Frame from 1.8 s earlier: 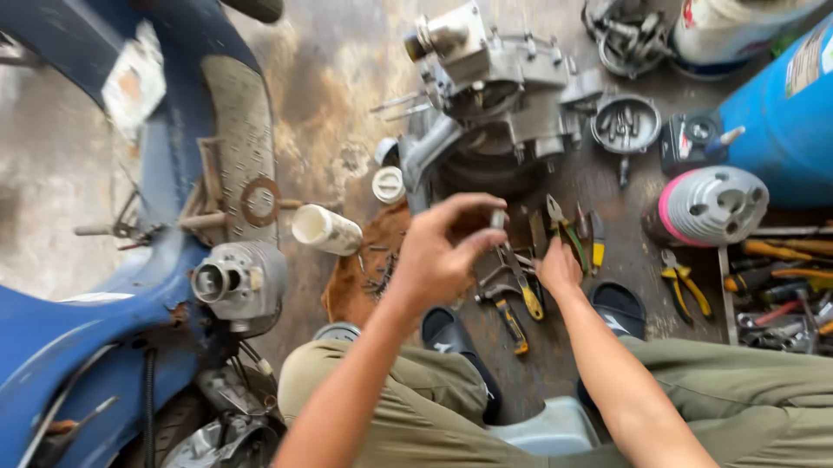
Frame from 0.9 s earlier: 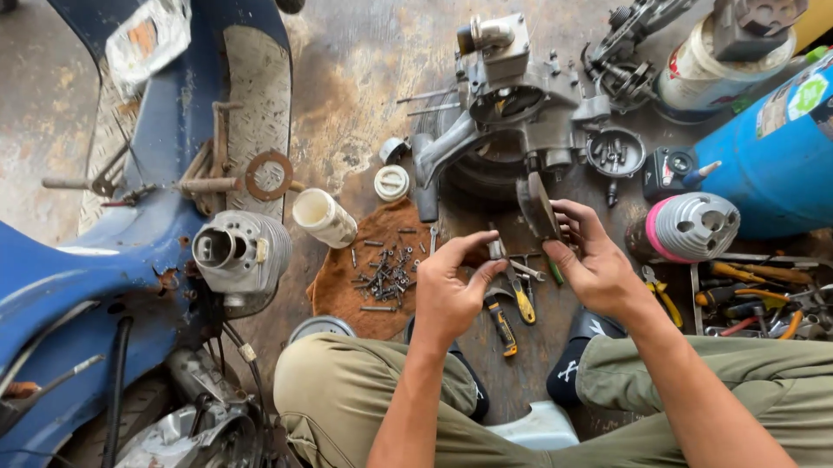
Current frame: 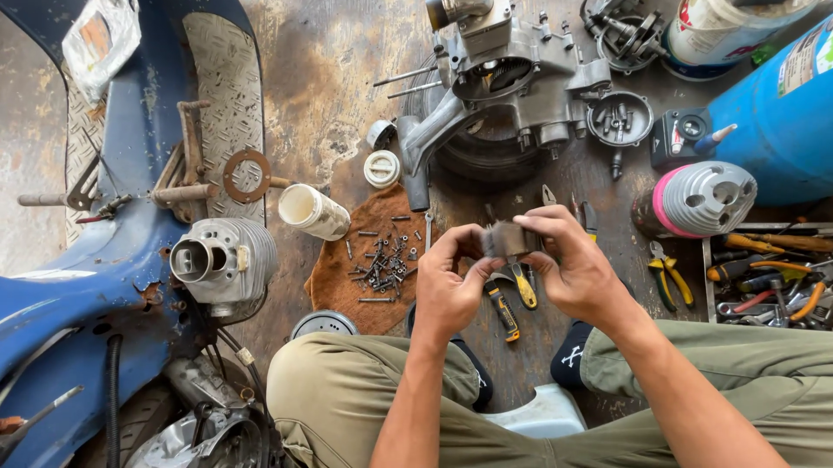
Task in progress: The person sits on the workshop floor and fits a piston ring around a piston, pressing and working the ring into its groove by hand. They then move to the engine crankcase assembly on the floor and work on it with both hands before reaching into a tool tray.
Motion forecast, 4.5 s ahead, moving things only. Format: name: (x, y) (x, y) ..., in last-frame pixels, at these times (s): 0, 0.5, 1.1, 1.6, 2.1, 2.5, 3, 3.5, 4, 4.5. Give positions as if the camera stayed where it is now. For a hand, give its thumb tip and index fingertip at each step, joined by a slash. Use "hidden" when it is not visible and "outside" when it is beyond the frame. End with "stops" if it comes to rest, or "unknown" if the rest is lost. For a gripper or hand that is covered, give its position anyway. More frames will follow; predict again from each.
small silver metal part: (491, 250) (486, 254) (480, 257) (460, 257) (446, 270) stops
left hand: (501, 259)/(491, 237) (494, 258)/(487, 238) (487, 266)/(479, 247) (466, 266)/(461, 249) (450, 278)/(443, 260) (450, 274)/(442, 257) (461, 279)/(443, 258) (464, 269)/(454, 255) (462, 276)/(459, 261) (455, 276)/(452, 262)
right hand: (521, 256)/(518, 222) (528, 247)/(518, 221) (541, 231)/(529, 210) (523, 234)/(512, 213) (507, 238)/(495, 216) (487, 257)/(470, 238) (493, 253)/(491, 220) (502, 250)/(492, 225) (517, 235)/(497, 214) (505, 245)/(493, 215)

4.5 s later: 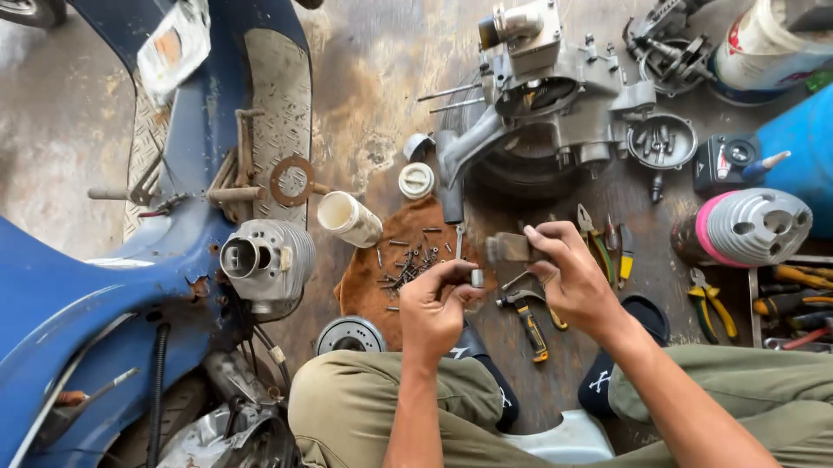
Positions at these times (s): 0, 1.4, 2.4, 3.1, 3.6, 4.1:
wooden-handled wire brush: (515, 247) (516, 240) (507, 247) (519, 242) (508, 249) (502, 265)
left hand: (479, 285)/(477, 271) (482, 281)/(473, 257) (489, 288)/(479, 269) (495, 281)/(485, 256) (492, 283)/(478, 254) (498, 282)/(484, 267)
right hand: (531, 259)/(521, 229) (520, 259)/(520, 224) (531, 254)/(518, 231) (523, 261)/(523, 234) (516, 266)/(515, 236) (517, 272)/(510, 242)

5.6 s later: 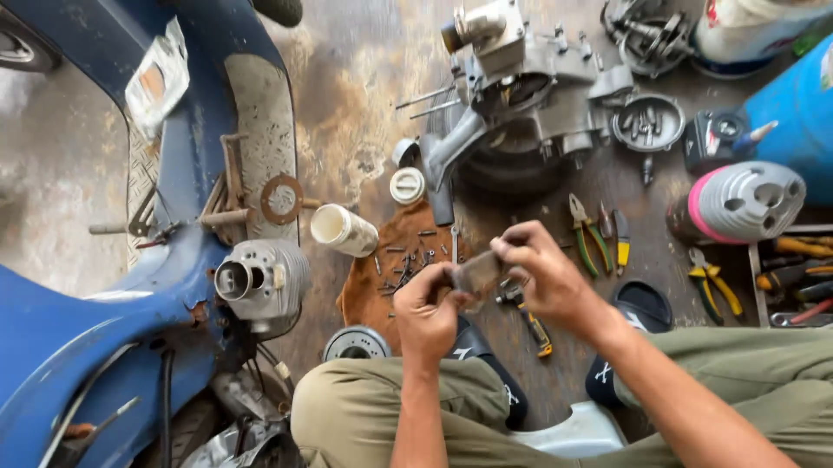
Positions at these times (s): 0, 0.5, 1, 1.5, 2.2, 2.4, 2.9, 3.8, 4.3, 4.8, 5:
small silver metal part: hidden (465, 288) (463, 278) (463, 277) (457, 284) (455, 283) (446, 275) (459, 274) (451, 275) stops
wooden-handled wire brush: (483, 270) (512, 247) (494, 254) (483, 261) (500, 238) (495, 246) (484, 245) (490, 261) (492, 257) (487, 259) (492, 249)
left hand: (471, 287)/(465, 276) (472, 294)/(463, 282) (470, 293)/(460, 271) (476, 288)/(462, 269) (469, 293)/(450, 276) (466, 288)/(448, 274) (454, 275)/(448, 263) (460, 274)/(460, 268) (445, 274)/(450, 276) (444, 264)/(451, 267) (442, 268)/(448, 274)
right hand: (502, 268)/(491, 254) (522, 260)/(517, 231) (507, 272)/(505, 241) (500, 280)/(494, 248) (512, 273)/(513, 239) (510, 280)/(510, 240) (500, 281)/(497, 242) (500, 281)/(495, 240) (498, 276)/(498, 244) (496, 277)/(495, 250) (499, 270)/(500, 245)

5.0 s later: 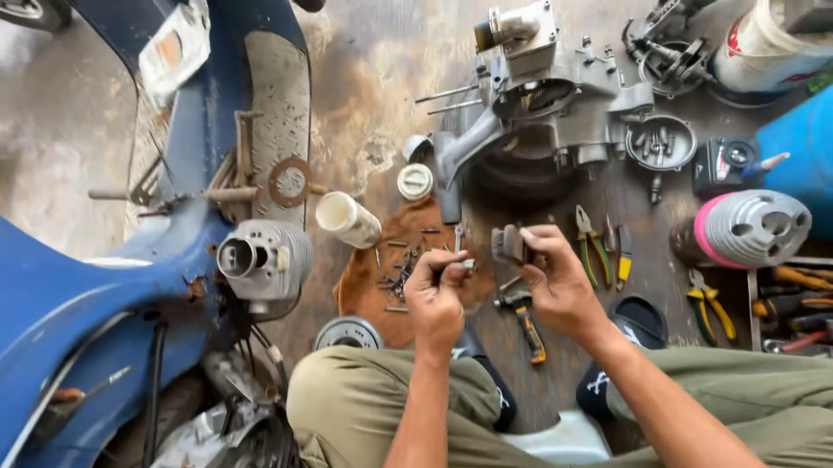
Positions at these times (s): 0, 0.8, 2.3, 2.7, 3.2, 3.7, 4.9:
wooden-handled wire brush: (512, 244) (505, 237) (496, 232) (500, 249) (535, 218) (509, 237) (508, 244)
left hand: (459, 260)/(466, 266) (465, 265)/(463, 249) (501, 269)/(491, 264) (488, 262)/(479, 259) (470, 261)/(473, 243) (485, 272)/(480, 246) (482, 274)/(476, 256)
right hand: (517, 266)/(521, 242) (508, 279)/(525, 244) (514, 272)/(515, 258) (509, 289)/(512, 269) (551, 259)/(555, 218) (531, 277)/(534, 229) (534, 260)/(528, 247)

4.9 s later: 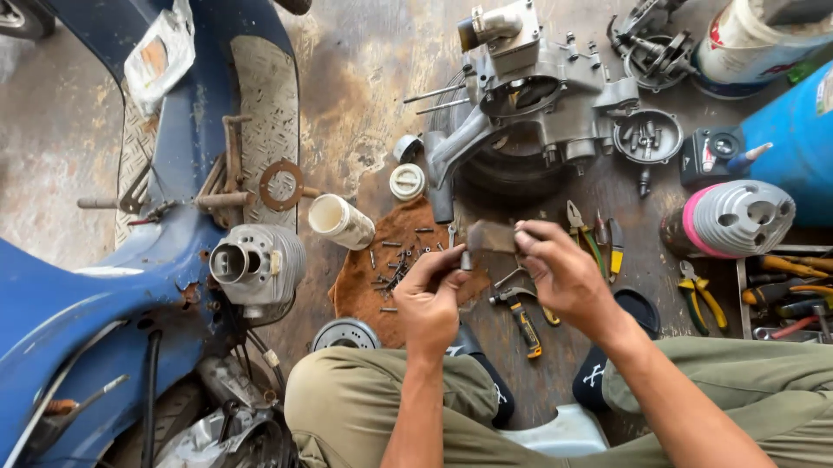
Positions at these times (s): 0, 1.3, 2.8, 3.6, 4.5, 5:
wooden-handled wire brush: (496, 238) (503, 272) (494, 254) (496, 259) (491, 256) (505, 253)
left hand: (472, 268)/(465, 250) (489, 269)/(487, 253) (478, 263)/(478, 249) (481, 266)/(480, 251) (470, 274)/(469, 257) (477, 283)/(468, 255)
right hand: (523, 252)/(515, 240) (513, 260)/(494, 235) (513, 249)/(496, 227) (509, 255)/(492, 233) (516, 259)/(497, 233) (508, 268)/(505, 230)

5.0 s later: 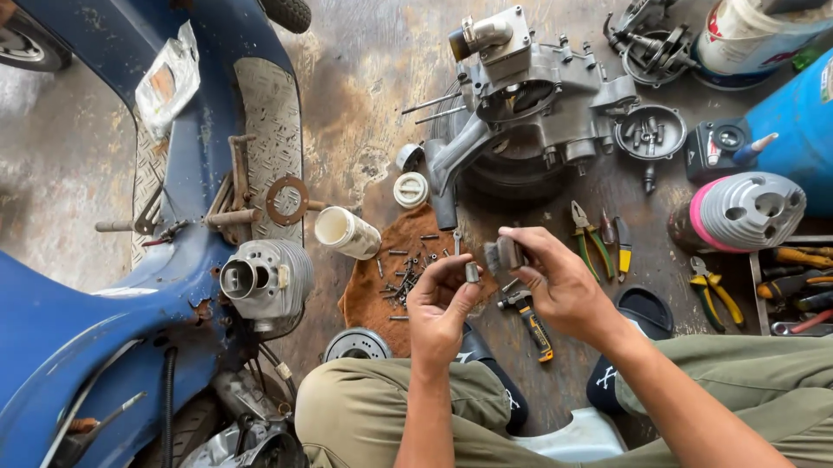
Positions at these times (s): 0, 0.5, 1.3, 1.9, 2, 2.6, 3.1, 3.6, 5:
small silver metal part: (471, 272) (480, 271) (482, 266) (471, 266) (471, 261) (478, 262) (464, 261) (467, 239) (556, 214)
wooden-handled wire brush: (505, 255) (506, 247) (502, 257) (500, 248) (503, 248) (498, 251) (508, 245) (502, 305) (500, 323)
left hand: (479, 285)/(469, 259) (492, 286)/(482, 258) (483, 269)/(482, 256) (471, 272)/(473, 258) (471, 266)/(474, 252) (482, 272)/(477, 248) (464, 269)/(466, 252) (471, 247)/(466, 233) (521, 199)/(525, 201)
right hand: (509, 270)/(504, 232) (513, 266)/(504, 228) (514, 262)/(508, 240) (514, 260)/(510, 234) (512, 261)/(515, 234) (505, 271)/(504, 239) (513, 268)/(508, 236) (500, 310)/(505, 288) (559, 215)/(564, 207)

